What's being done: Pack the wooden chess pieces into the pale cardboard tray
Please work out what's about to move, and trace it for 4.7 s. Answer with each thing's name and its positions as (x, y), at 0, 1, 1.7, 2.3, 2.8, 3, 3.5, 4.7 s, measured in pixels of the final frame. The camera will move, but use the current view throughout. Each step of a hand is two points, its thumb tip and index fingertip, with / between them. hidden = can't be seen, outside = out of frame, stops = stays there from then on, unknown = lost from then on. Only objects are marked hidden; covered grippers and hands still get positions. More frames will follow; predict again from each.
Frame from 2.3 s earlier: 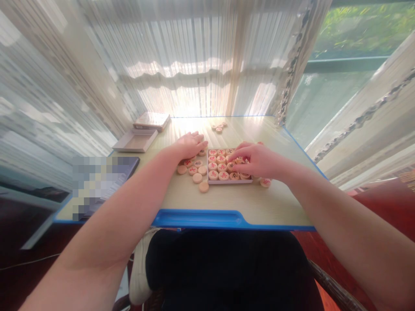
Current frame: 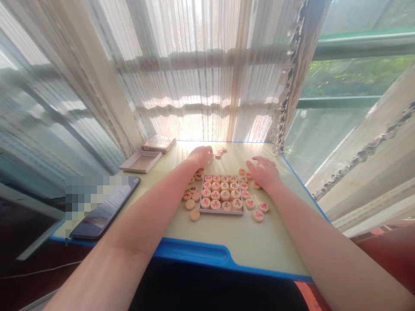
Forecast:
left hand: (213, 153)/(212, 153) (203, 177)/(199, 167) (214, 202)/(215, 188) (217, 208)/(217, 188) (209, 193)/(209, 188) (209, 194)/(211, 193) (207, 192)/(207, 183) (198, 196)/(206, 185)

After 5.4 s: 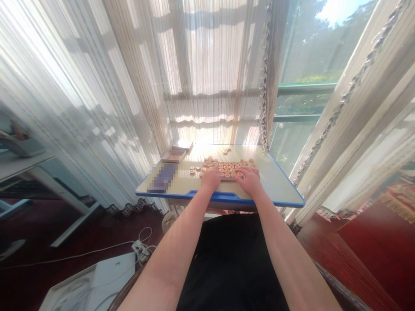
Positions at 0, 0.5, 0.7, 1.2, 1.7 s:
left hand: (217, 171)/(219, 166) (218, 169)/(220, 167) (217, 169)/(218, 165) (215, 169)/(218, 165) (212, 170)/(204, 165)
right hand: (234, 175)/(235, 172) (236, 175)/(235, 172) (237, 174)/(236, 172) (237, 174)/(235, 173) (251, 173)/(250, 167)

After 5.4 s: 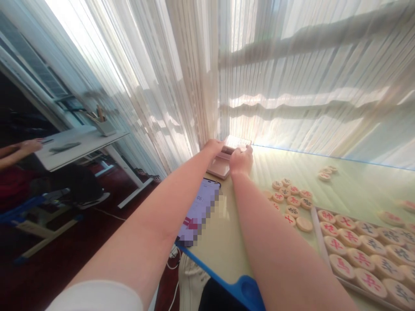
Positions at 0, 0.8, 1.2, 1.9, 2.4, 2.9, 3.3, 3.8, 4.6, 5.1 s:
printed brown box lid: (235, 145) (244, 136) (230, 135) (207, 136) (193, 133) (399, 224) outside (387, 250) (379, 251) (373, 247)
right hand: (241, 149)/(243, 145) (245, 148)/(254, 141) (236, 144)/(245, 136) (204, 155)/(223, 129) (201, 160)/(217, 126) (381, 268)/outside outside (414, 298)/(410, 245) unknown

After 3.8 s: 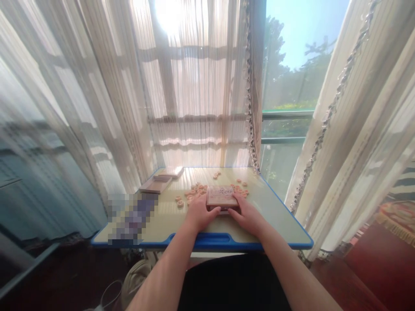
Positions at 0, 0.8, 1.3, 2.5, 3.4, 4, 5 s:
printed brown box lid: (222, 196) (221, 198) (221, 198) (224, 205) (225, 206) (224, 218) (271, 207)
left hand: (218, 207)/(213, 194) (217, 209)/(209, 194) (221, 210)/(211, 194) (215, 206)/(213, 199) (217, 207)/(214, 200) (217, 221)/(214, 214) (267, 209)/(263, 205)

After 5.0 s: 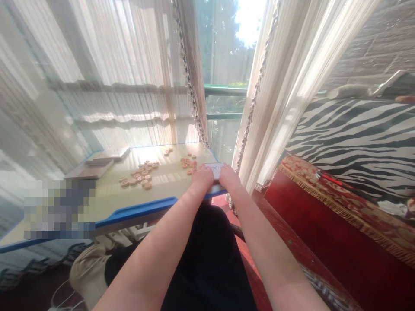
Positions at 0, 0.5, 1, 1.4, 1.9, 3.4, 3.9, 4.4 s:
printed brown box lid: (213, 170) (205, 154) (192, 148) (194, 145) stops
left hand: (210, 172)/(208, 170) (201, 158)/(200, 155) (189, 155)/(190, 151) (189, 149)/(188, 147) (189, 148)/(188, 146) unknown
right hand: (221, 173)/(218, 168) (207, 156)/(208, 153) (196, 150)/(195, 148) (196, 149)/(195, 149) (196, 149)/(194, 149) (192, 149)/(192, 152) (194, 148)/(193, 150) (186, 155)/(185, 153)

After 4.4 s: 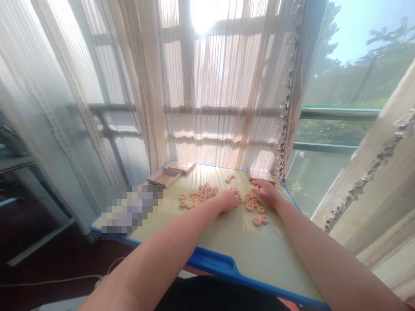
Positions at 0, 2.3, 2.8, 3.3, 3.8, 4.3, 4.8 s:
empty pale cardboard tray: (164, 177) (162, 178) (175, 173) (196, 184) (229, 200) (241, 222) (246, 246)
left hand: (238, 198)/(240, 197) (182, 167)/(171, 167) (176, 170)/(166, 171) unknown

